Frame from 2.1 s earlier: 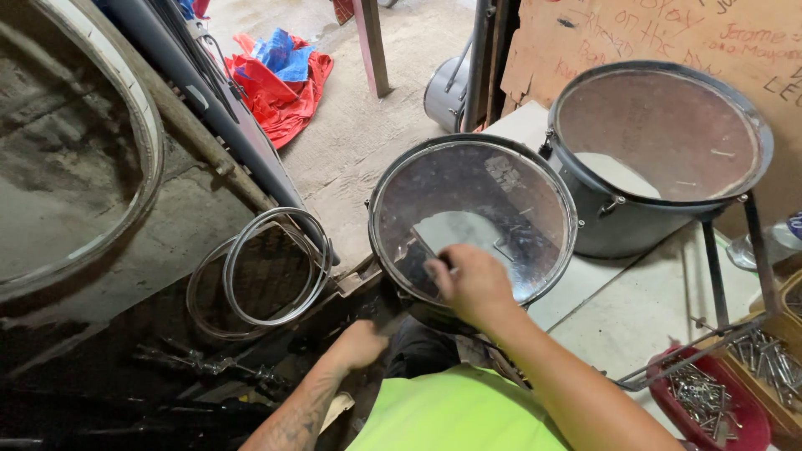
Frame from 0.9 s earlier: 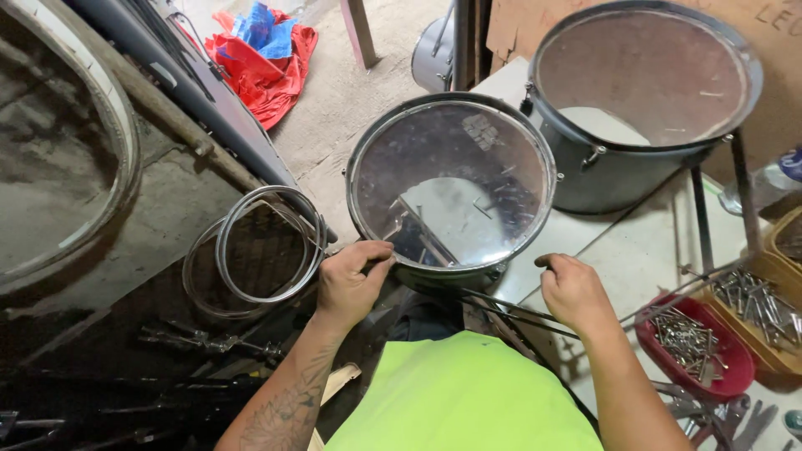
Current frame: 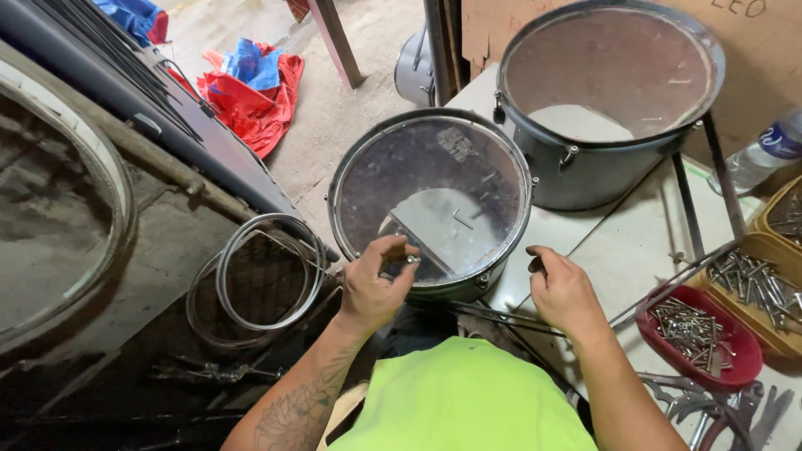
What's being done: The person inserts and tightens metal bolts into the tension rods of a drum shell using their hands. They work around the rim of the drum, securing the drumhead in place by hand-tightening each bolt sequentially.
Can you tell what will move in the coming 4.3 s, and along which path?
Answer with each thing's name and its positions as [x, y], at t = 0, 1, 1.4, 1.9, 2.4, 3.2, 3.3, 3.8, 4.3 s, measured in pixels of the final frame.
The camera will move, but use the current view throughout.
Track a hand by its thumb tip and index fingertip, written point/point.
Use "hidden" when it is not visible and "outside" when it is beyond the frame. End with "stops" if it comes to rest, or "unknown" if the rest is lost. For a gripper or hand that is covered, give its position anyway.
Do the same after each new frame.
silver tension bolt: [409, 259] [405, 233] [409, 229] [408, 232] [412, 240] [363, 279] [364, 279] [368, 281] [371, 281]
silver tension bolt: hidden [555, 251] [556, 248] [474, 239] [484, 232] stops
silver tension bolt: [377, 239] [377, 239] [377, 239] [377, 239] [377, 239] [377, 239] [377, 239] [376, 239] [505, 217]
left hand: [413, 263]/[405, 240] [403, 238]/[393, 211] [399, 235]/[389, 208] [403, 233]/[399, 220] [409, 241]/[407, 231] [361, 279]/[359, 273] [362, 278]/[362, 275] stops
right hand: [544, 273]/[530, 250] [549, 264]/[554, 235] [550, 260]/[558, 234] [471, 241]/[470, 234] [515, 252]/[514, 245] [503, 264]/[500, 261] [461, 268]/[458, 259] [382, 246]/[395, 243] [493, 213]/[495, 204]

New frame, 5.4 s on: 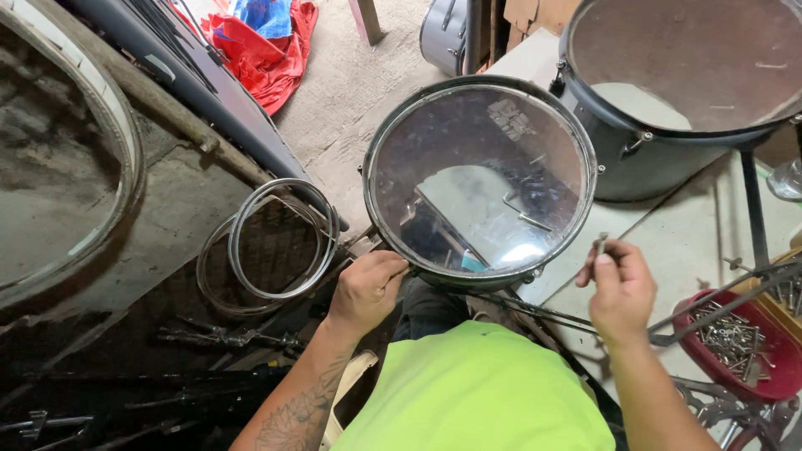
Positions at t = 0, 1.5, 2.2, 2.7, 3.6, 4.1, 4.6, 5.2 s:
silver tension bolt: [411, 268] [408, 266] [396, 259] [405, 265] stops
silver tension bolt: [598, 252] [580, 276] [413, 291] [408, 289] [384, 289] [388, 288] [383, 288] [381, 285]
left hand: [403, 269]/[405, 264] [391, 275]/[394, 266] [382, 257]/[397, 248] [381, 249]/[390, 244] [374, 244]/[394, 253] [368, 245]/[392, 251] [379, 254]/[392, 261] [376, 247]/[397, 248]
right hand: [601, 256]/[593, 250] [583, 289]/[585, 256] [430, 299]/[427, 288] [410, 278]/[416, 276] [403, 267]/[403, 275] stops

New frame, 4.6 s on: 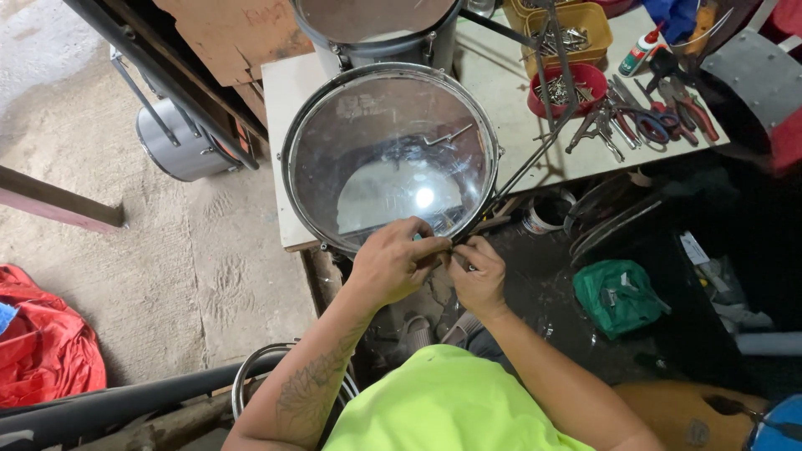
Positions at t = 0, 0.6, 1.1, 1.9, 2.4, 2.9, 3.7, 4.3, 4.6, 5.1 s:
L-shaped hex key: [435, 140] [435, 140] [435, 140] [435, 140] [433, 153] [411, 225] [443, 246] [454, 244] [459, 243] [468, 241]
left hand: [435, 254]/[449, 243] [425, 255]/[437, 235] [429, 251]/[438, 238] [433, 187]/[440, 168] [421, 159]/[416, 155] [406, 218]/[402, 211] [443, 251]/[445, 245] [441, 254]/[443, 256] [442, 255]/[451, 250] [461, 257]/[473, 243]

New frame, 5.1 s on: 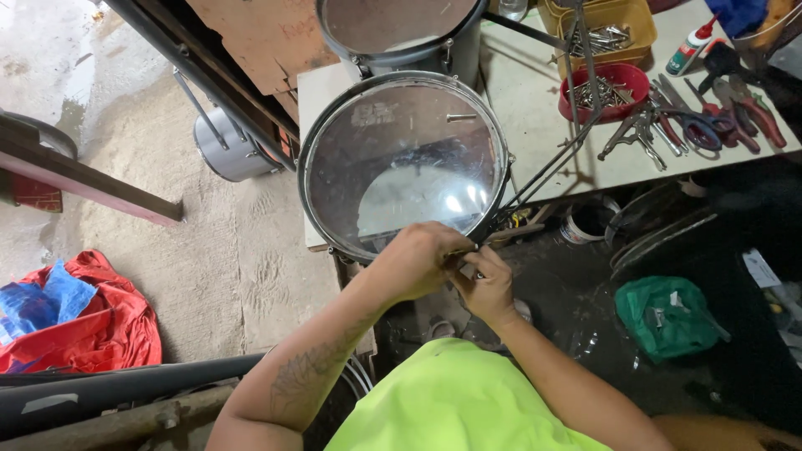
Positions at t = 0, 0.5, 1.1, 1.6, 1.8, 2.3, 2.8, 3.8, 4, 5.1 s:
L-shaped hex key: [466, 251] [433, 249] [439, 248] [432, 250] [429, 250] [451, 248] [450, 239] [455, 253] [457, 258] hidden
left hand: [459, 266]/[472, 252] [428, 248]/[419, 243] [431, 245]/[429, 240] [453, 283]/[455, 282] [415, 252]/[416, 251] [464, 280]/[461, 268] [444, 252]/[447, 238] [444, 266]/[461, 243] [444, 275]/[465, 252] [463, 280]/[469, 259]

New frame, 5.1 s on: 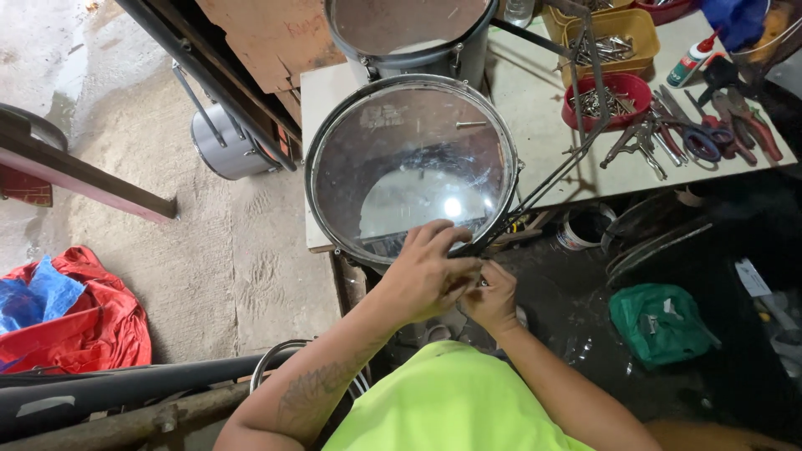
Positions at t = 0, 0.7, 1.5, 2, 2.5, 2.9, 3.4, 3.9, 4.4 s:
L-shaped hex key: hidden [458, 247] [427, 261] [434, 242] [441, 224] [446, 209] [442, 208] [438, 210] [473, 183]
silver tension bolt: [482, 283] [482, 283] [495, 274] [549, 165] [528, 147] [525, 155] stops
left hand: [471, 286]/[479, 266] [454, 239]/[455, 233] [431, 270]/[428, 258] [451, 265]/[453, 260] [475, 255]/[468, 248] [447, 208]/[441, 208] [441, 206]/[436, 207] [439, 210]/[434, 208] [482, 182]/[478, 177]
right hand: [460, 274]/[466, 275] [451, 270]/[462, 262] [462, 283]/[482, 266] [536, 172]/[540, 154] [526, 158]/[526, 134] [522, 159]/[517, 152] [522, 166]/[519, 155] [531, 175]/[531, 135] [530, 179]/[525, 133]

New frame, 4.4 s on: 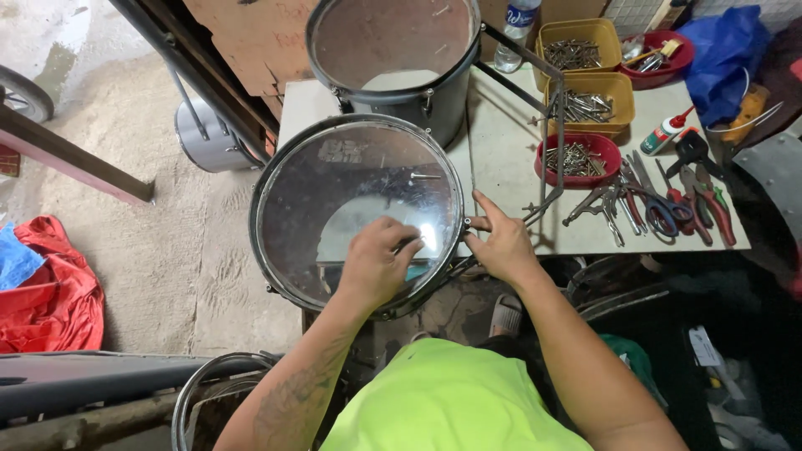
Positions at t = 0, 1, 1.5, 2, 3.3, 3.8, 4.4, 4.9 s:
L-shaped hex key: [411, 241] [460, 221] [484, 231] [491, 225] [477, 212] [483, 213] [479, 199] [482, 210]
silver tension bolt: [467, 222] [467, 218] [477, 211] [481, 217] [479, 213] [483, 213] hidden hidden
left hand: [419, 242]/[417, 235] [450, 226]/[464, 218] [476, 242]/[482, 234] [482, 245]/[483, 238] [492, 218]/[475, 229] [504, 214]/[483, 229] [495, 197]/[473, 204] [504, 209]/[483, 226]
right hand: [473, 242]/[474, 195] [469, 233]/[469, 201] [487, 228]/[472, 199] [490, 236]/[476, 231] [515, 199]/[504, 192] stops

